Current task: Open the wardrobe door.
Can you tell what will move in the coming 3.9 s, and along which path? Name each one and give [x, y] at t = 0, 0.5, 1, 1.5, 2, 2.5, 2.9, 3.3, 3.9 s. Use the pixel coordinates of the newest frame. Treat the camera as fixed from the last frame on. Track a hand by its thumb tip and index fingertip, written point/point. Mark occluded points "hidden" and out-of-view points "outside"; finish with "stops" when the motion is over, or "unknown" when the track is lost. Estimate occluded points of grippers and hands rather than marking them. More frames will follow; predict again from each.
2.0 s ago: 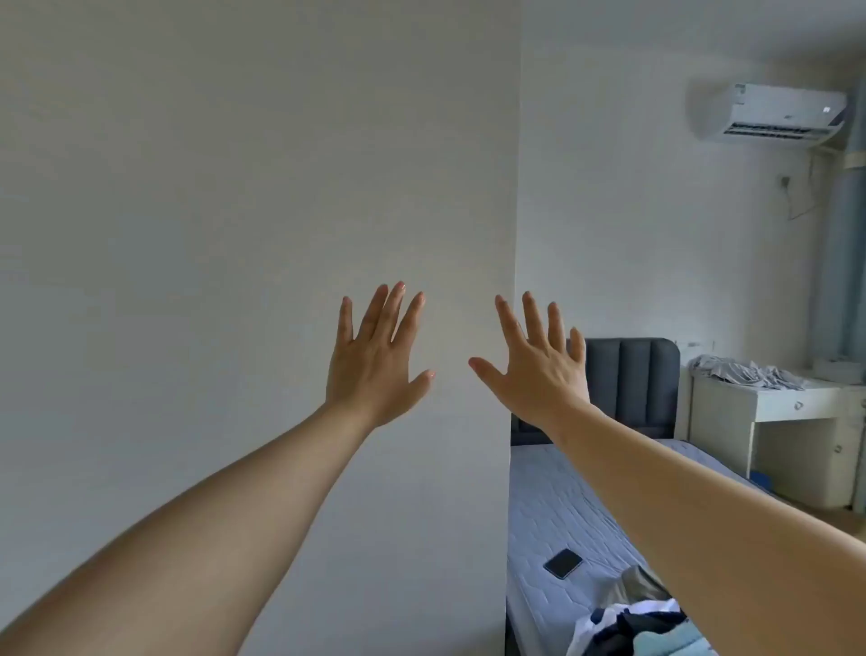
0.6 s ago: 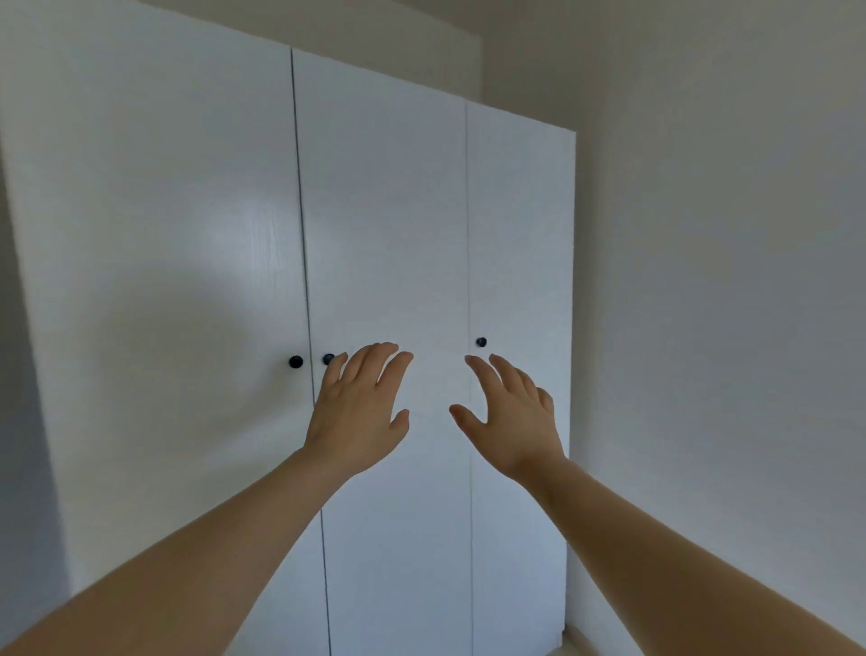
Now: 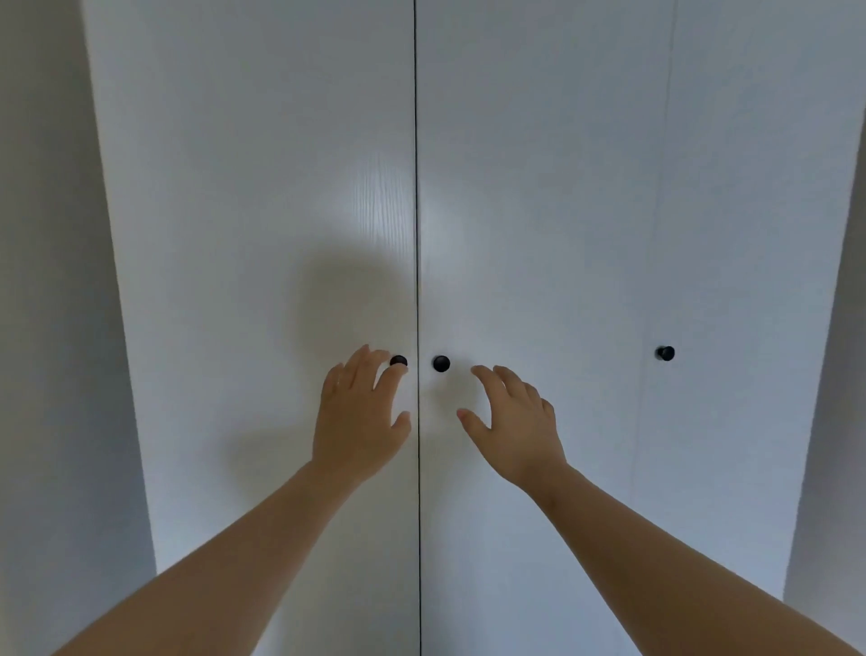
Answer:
white wardrobe door with black knob, right-hinged: [534, 331] [534, 331] [537, 333] [564, 366] [665, 388] [717, 389] [765, 382] stops
left hand: [398, 423]/[395, 378] [414, 368]/[405, 347] [399, 371]/[404, 342] [483, 391]/[495, 366] [670, 445]/[711, 420] [837, 488]/outside [740, 460]/[782, 448] [496, 397]/[508, 380] [404, 371]/[405, 351]
right hand: [460, 401]/[472, 359] [434, 368]/[437, 342] [434, 364]/[439, 361] [516, 390]/[514, 398] [759, 433]/[737, 431] outside [819, 472]/[803, 427] [565, 415]/[565, 384] [457, 394]/[458, 372]

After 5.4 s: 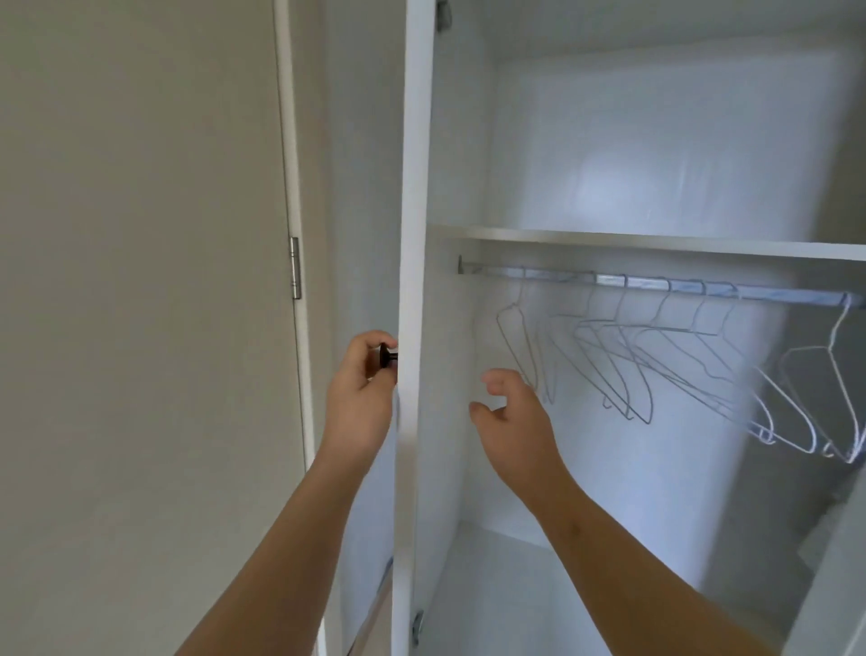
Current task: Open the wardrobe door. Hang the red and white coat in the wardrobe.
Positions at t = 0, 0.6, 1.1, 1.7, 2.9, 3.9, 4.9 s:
white wardrobe door with black knob, left-hinged: [413, 338] [294, 327] [285, 337] [279, 377] stops
left hand: [387, 372]/[403, 345] [273, 356]/[255, 312] [268, 382]/[222, 320] [515, 585]/[527, 535] unknown
right hand: [474, 400]/[477, 370] [312, 401]/[326, 374] [318, 419]/[339, 390] outside/[631, 621] unknown

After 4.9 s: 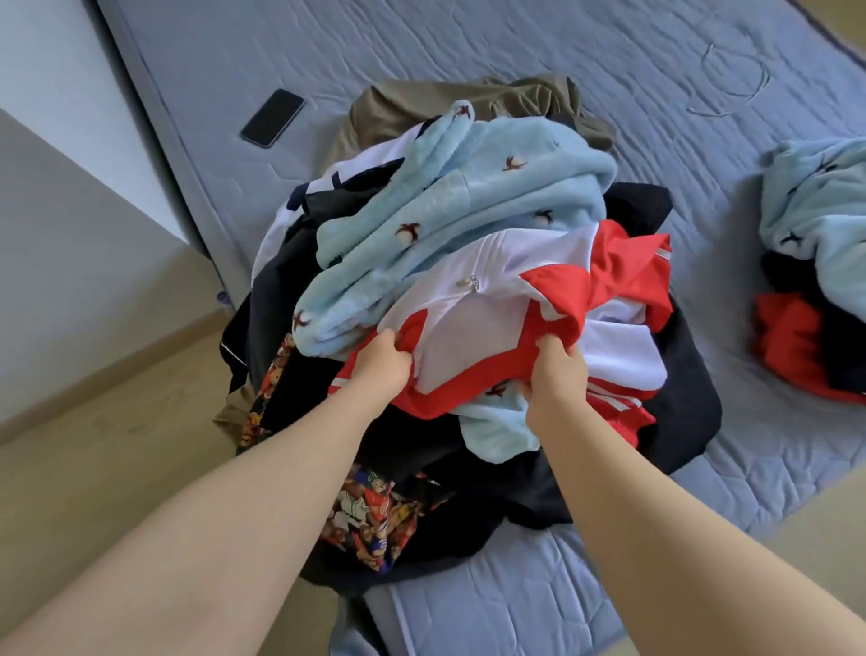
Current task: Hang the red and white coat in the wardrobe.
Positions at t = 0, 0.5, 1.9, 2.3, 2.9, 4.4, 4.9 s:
red and white coat: [507, 318] [564, 371] hidden hidden hidden hidden hidden
left hand: [404, 348]/[408, 345] [493, 382]/[495, 363] unknown
right hand: [539, 342]/[534, 336] [715, 325]/[711, 326] unknown

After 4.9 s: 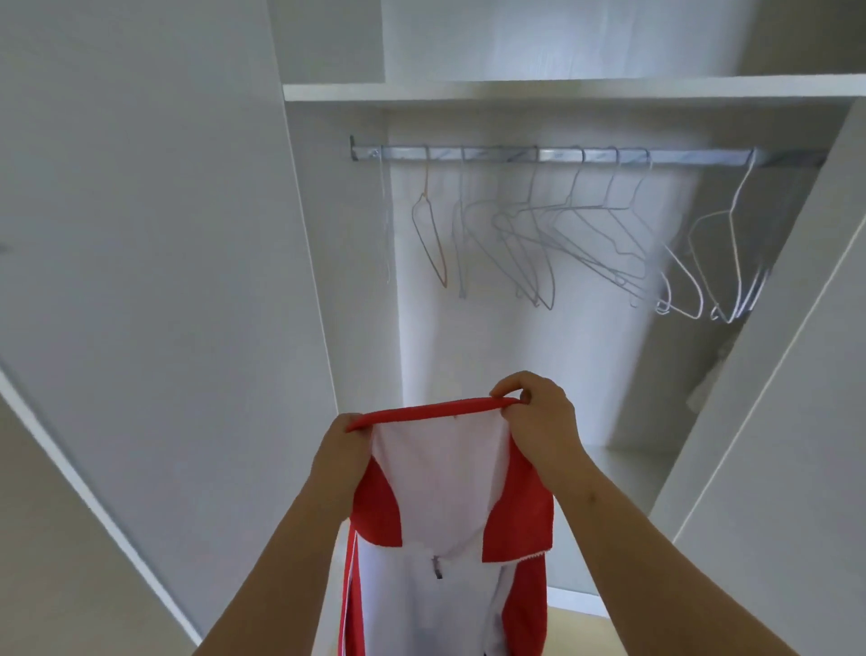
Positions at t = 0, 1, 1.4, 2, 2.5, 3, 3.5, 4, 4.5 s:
red and white coat: [447, 534] [375, 323] [370, 300] [369, 304] [383, 336] [405, 348] [481, 392] [501, 428] [460, 400]
white wire hanger: [386, 223] [386, 223] [378, 220] [385, 218] [383, 252] [414, 298] [492, 318] [551, 376] [562, 371]
left hand: [360, 422]/[377, 420] [337, 254]/[341, 261] [336, 236]/[348, 242] [336, 241]/[344, 252] [372, 269]/[380, 273] [401, 274]/[410, 265] [473, 321]/[491, 298] [475, 325]/[480, 332] [454, 311]/[458, 316]
right hand: [521, 413]/[490, 392] [397, 241]/[404, 228] [372, 247]/[382, 247] [389, 238]/[379, 232] [405, 300]/[403, 303] [455, 343]/[458, 351] [505, 356]/[505, 360] [551, 362]/[582, 386] [585, 348]/[601, 371]

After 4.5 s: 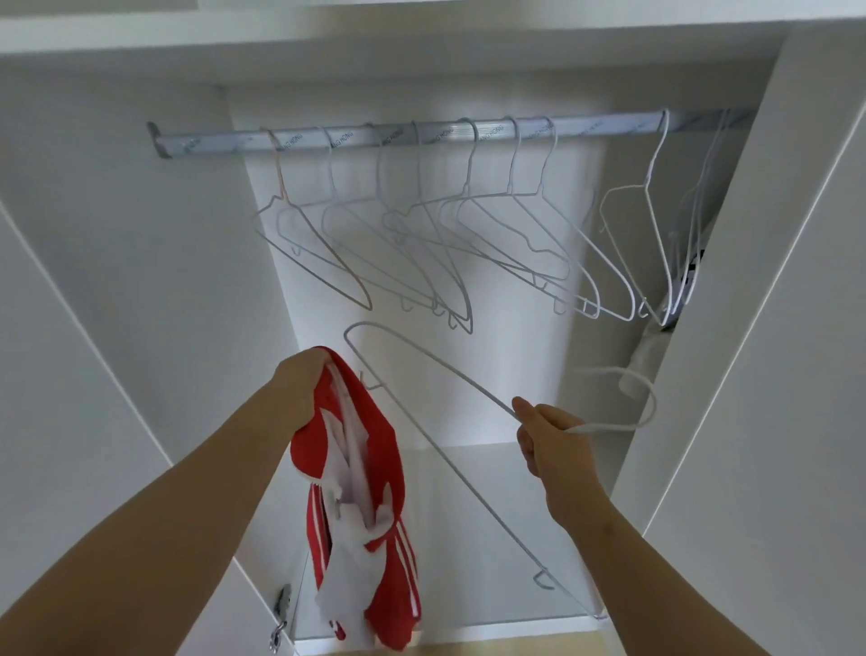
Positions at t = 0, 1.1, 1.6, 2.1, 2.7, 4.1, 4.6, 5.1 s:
red and white coat: [355, 500] [399, 505] [383, 482] [346, 489] [373, 500] [383, 511] [397, 510] [403, 509]
white wire hanger: [487, 446] [472, 431] [458, 338] [366, 372] [332, 402] [353, 425] [373, 425] [393, 417]
left hand: [331, 368]/[336, 374] [437, 379]/[418, 366] [391, 289]/[376, 289] [289, 327]/[285, 328] [307, 332]/[324, 347] [357, 357]/[351, 362] [384, 343]/[380, 344] [415, 351]/[402, 353]
right hand: [513, 402]/[540, 440] [485, 363]/[492, 367] [450, 440]/[472, 435] [485, 418]/[465, 407] [482, 385]/[478, 403] [530, 375]/[546, 384] [431, 384]/[448, 390] [443, 361]/[457, 406]

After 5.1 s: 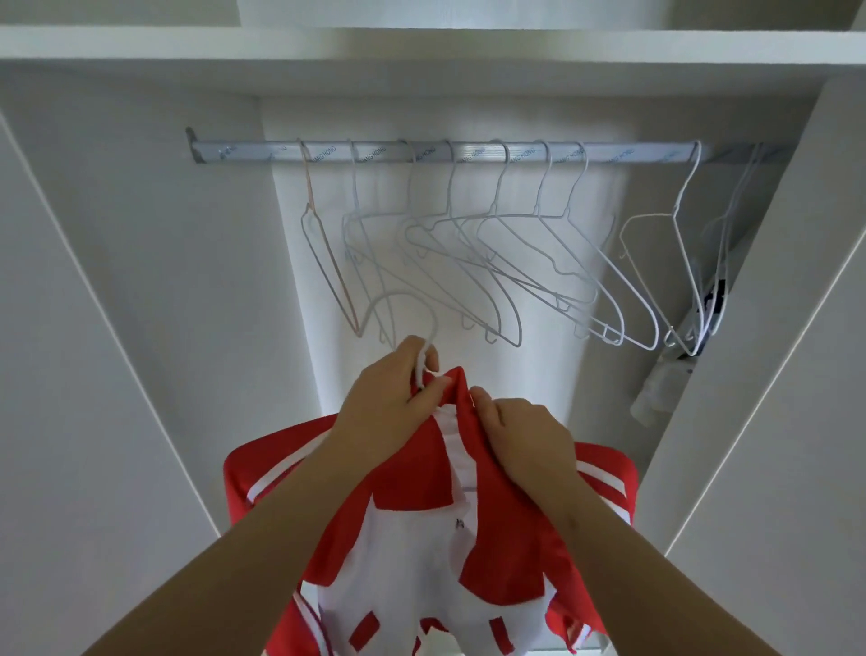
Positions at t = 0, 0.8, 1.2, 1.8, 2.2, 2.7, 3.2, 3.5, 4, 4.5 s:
red and white coat: [426, 534] [438, 529] [420, 531] [311, 454] [265, 353] [265, 348] [265, 354] [259, 370] stops
white wire hanger: [426, 440] [440, 421] [431, 437] [260, 342] [231, 217] [224, 224] [228, 239] [241, 252] [241, 252] hidden
left hand: [446, 372]/[436, 373] [430, 364]/[412, 365] [427, 386]/[410, 374] [195, 337]/[209, 325] [191, 266]/[199, 259] [198, 257]/[207, 255] [199, 270]/[208, 268] [221, 303]/[233, 304] [330, 464]/[336, 463] outside
right hand: [473, 382]/[483, 429] [539, 392]/[554, 441] [471, 391]/[474, 451] [267, 343]/[247, 372] [226, 208]/[215, 230] [226, 228]/[204, 239] [227, 269]/[217, 275] [259, 309]/[253, 313] [374, 462]/[365, 466] outside

